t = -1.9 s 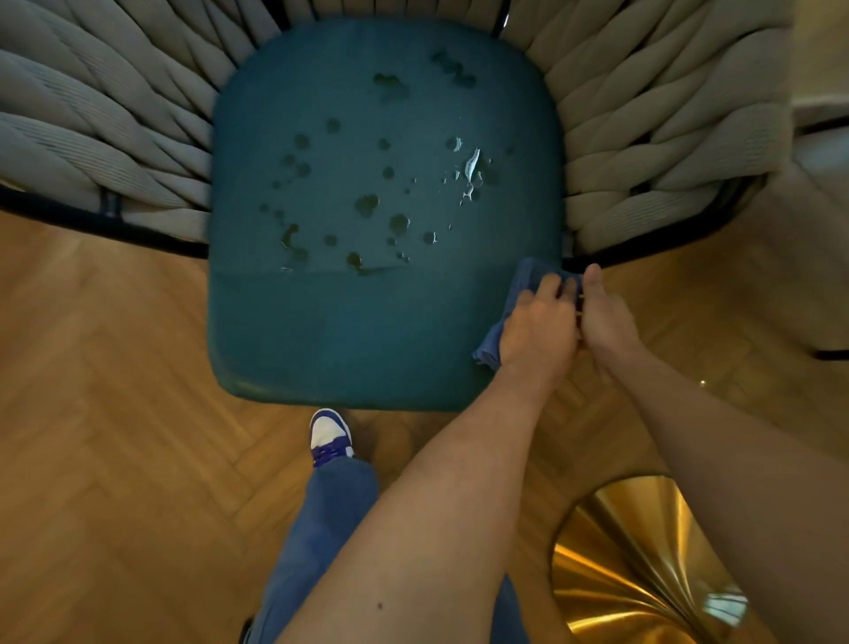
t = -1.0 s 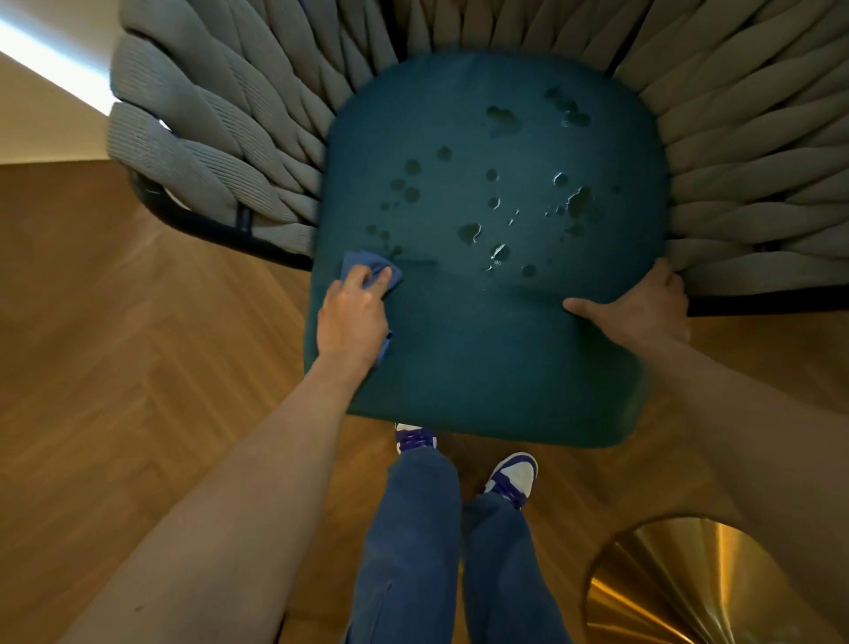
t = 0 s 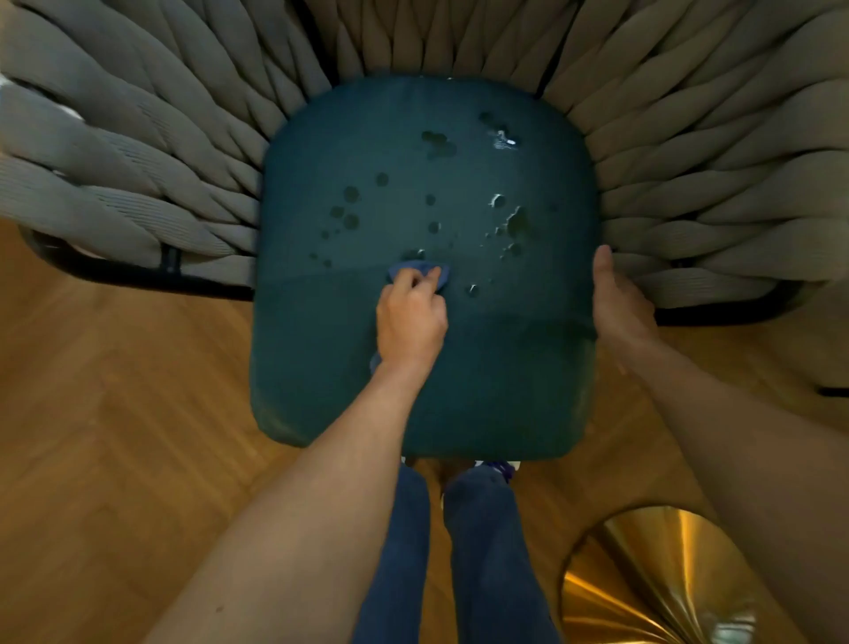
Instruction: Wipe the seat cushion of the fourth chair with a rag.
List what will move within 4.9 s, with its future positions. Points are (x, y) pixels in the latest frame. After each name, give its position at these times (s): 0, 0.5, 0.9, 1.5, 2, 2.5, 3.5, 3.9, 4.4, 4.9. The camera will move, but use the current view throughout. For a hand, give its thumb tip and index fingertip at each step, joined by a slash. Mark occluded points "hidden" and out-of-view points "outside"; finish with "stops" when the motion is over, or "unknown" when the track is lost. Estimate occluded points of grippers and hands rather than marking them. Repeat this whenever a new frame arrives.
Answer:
blue rag: (415, 274) (561, 291) (550, 281) (336, 308) (304, 307) (451, 244) (381, 287) (293, 278) (288, 277) (363, 188)
left hand: (429, 302)/(432, 278) (585, 318)/(587, 309) (540, 306)/(551, 293) (313, 273)/(323, 252) (277, 264)/(278, 240) (479, 271)/(487, 248) (364, 245)/(378, 222) (277, 229)/(283, 206) (263, 224)/(263, 197) (374, 205)/(373, 187)
right hand: (605, 247)/(589, 279) (620, 248)/(591, 278) (582, 261)/(590, 276) (516, 278)/(593, 250) (515, 273)/(588, 251) (620, 192)/(591, 244) (523, 249)/(598, 225) (524, 251)/(596, 210) (519, 251)/(590, 216) (569, 169)/(592, 205)

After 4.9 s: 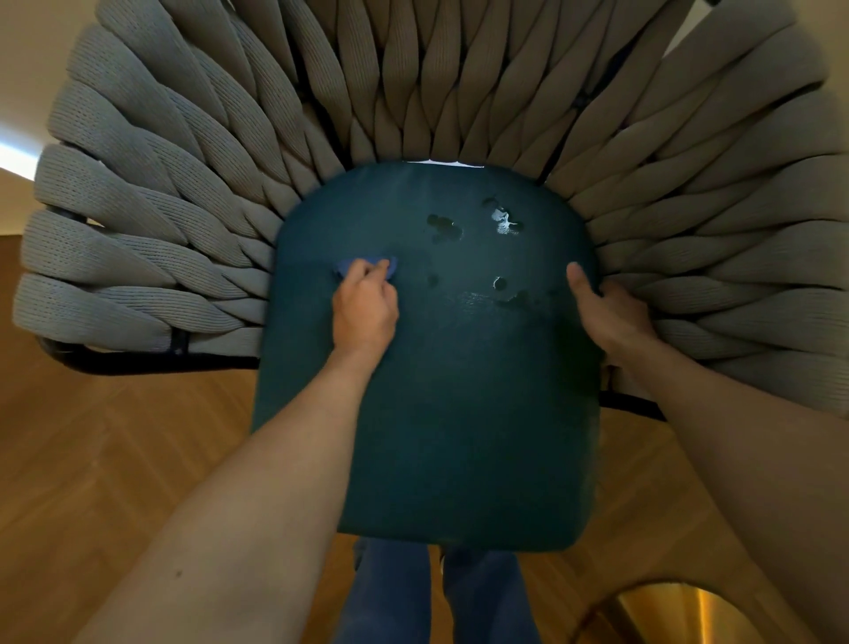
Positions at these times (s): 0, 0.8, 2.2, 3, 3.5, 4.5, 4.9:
blue rag: (371, 268) (557, 294) (307, 300) (521, 297) (532, 252) (373, 242) (465, 252)
left hand: (381, 285)/(381, 266) (592, 314)/(586, 299) (298, 240)/(297, 222) (577, 247)/(572, 235) (525, 229)/(530, 217) (355, 184)/(358, 170) (530, 194)/(535, 188)
right hand: (571, 260)/(595, 287) (603, 249)/(591, 281) (527, 222)/(578, 236) (587, 187)/(582, 222) (552, 222)/(577, 233) (528, 176)/(551, 204) (576, 177)/(569, 209)

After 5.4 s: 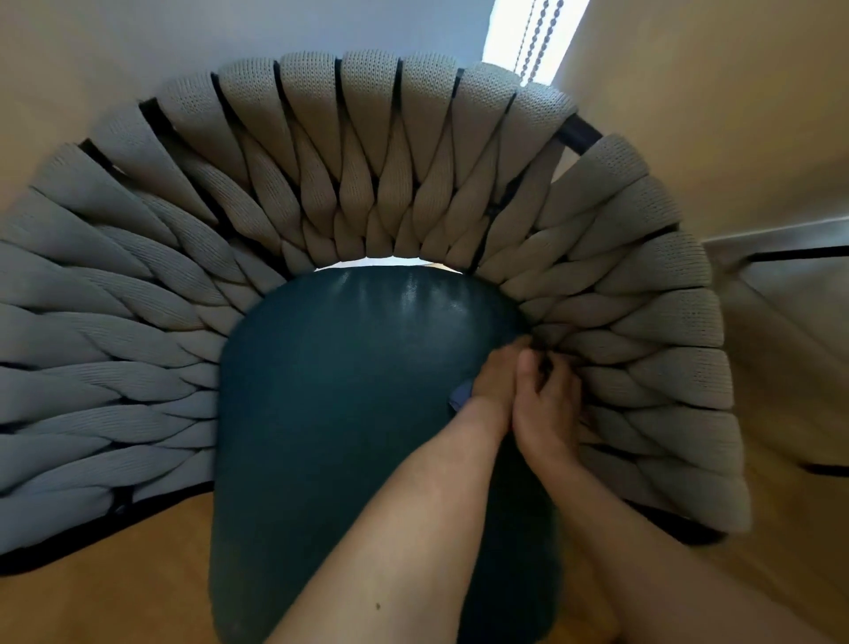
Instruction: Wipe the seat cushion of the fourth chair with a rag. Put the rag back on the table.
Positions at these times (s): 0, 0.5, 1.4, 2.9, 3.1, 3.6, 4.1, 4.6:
blue rag: (463, 396) (529, 478) outside hidden hidden outside outside outside
left hand: (538, 366)/(532, 372) (547, 468)/(566, 453) outside unknown
right hand: (530, 352)/(550, 346) (602, 499)/(599, 492) outside unknown

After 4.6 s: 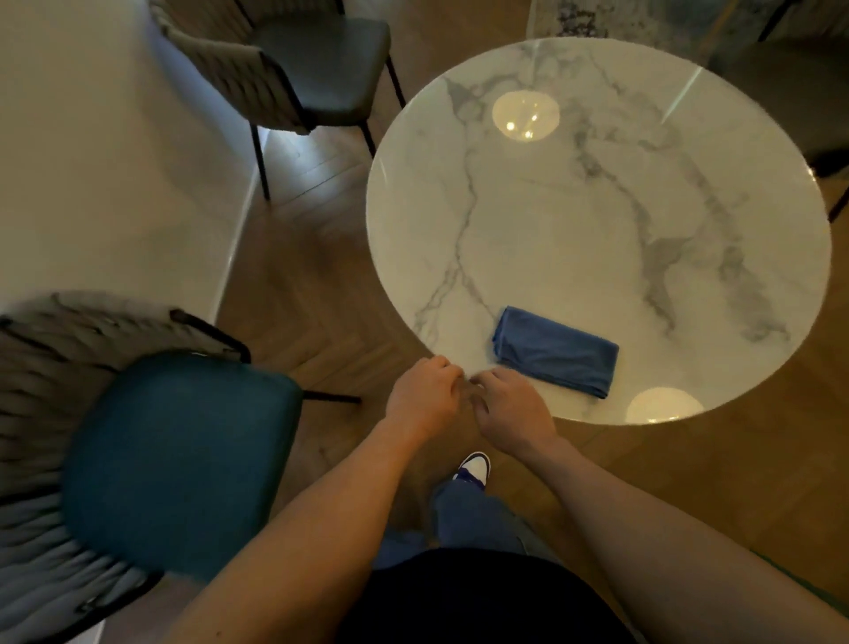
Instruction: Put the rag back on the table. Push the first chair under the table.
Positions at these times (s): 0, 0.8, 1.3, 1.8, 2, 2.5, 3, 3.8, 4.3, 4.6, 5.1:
woven-back chair with teal seat: (166, 458) (166, 458) (166, 458) (166, 458) (166, 458) (152, 462) (159, 459) (205, 431) (182, 436) (178, 436) (196, 459)
left hand: (458, 378)/(461, 372) outside outside outside outside outside outside (75, 637)/(89, 607) outside/(9, 547) outside (10, 593)/(28, 583)
right hand: (475, 393)/(471, 382) (271, 615)/(286, 577) outside/(169, 636) outside/(59, 625) outside outside/(1, 623) outside/(31, 611) (135, 628)/(149, 589) outside/(27, 577) (5, 599)/(34, 564) outside/(91, 609)

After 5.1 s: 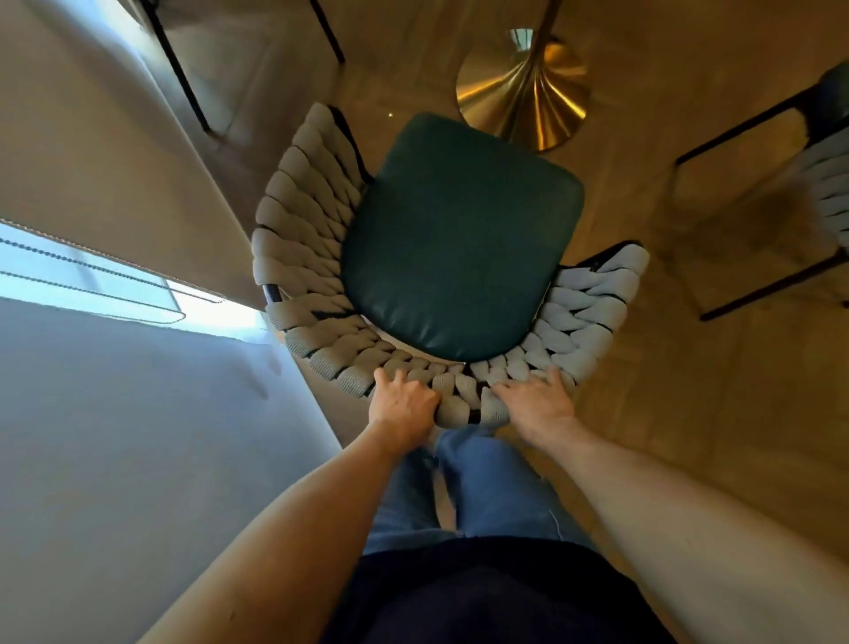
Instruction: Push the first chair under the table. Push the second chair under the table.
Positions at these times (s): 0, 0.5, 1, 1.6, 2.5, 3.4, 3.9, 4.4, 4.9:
woven-back chair with teal seat: (456, 250) (456, 249) (458, 235) (474, 180) (478, 166) (483, 151) (479, 128) stops
left hand: (428, 413)/(426, 408) (341, 394)/(369, 361) (316, 343)/(352, 322) (352, 249)/(382, 240) (372, 237)/(397, 228) (388, 216)/(404, 206) (480, 273)/(470, 280) (621, 306)/(613, 308) (778, 241)/(764, 242)
right hand: (513, 410)/(493, 387) (469, 429)/(460, 393) (463, 391)/(452, 369) (492, 293)/(478, 283) (508, 272)/(501, 253) (513, 259)/(517, 228) (536, 342)/(540, 341) (665, 396)/(661, 399) (810, 316)/(802, 328)

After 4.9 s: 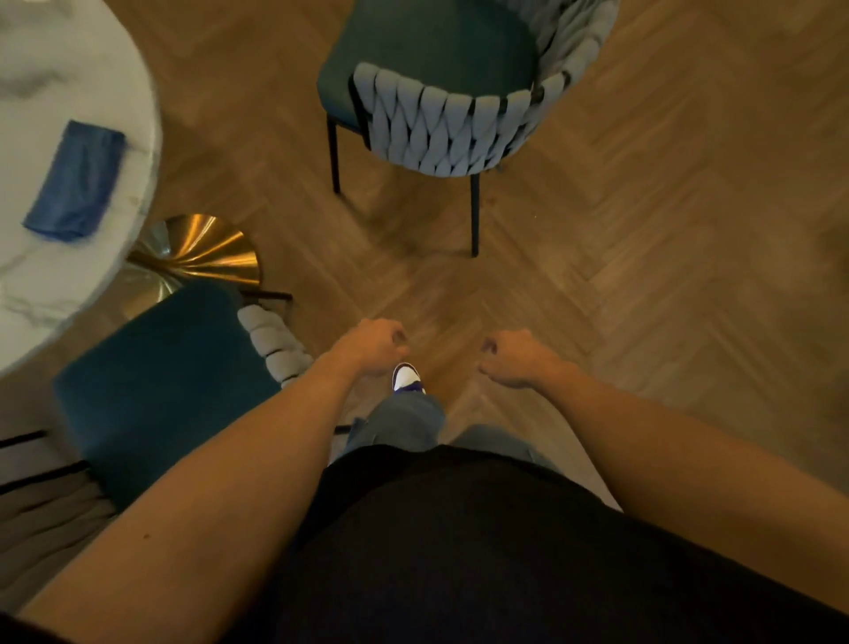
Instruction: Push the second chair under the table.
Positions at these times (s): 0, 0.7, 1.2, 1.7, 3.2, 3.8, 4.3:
woven-back chair with green seat: (444, 66) (444, 66) (438, 83) (438, 80) (415, 82) (424, 69) (424, 69)
left hand: (405, 346)/(403, 339) (447, 141)/(442, 144) (438, 97)/(434, 90) (410, 104)/(414, 97) (504, 115)/(487, 112) (536, 52)/(541, 61) (592, 6)/(595, 16)
right hand: (476, 361)/(487, 349) (501, 166)/(509, 168) (505, 94)/(505, 86) (501, 118)/(486, 116) (566, 59)/(548, 62) (604, 2)/(588, 18) outside

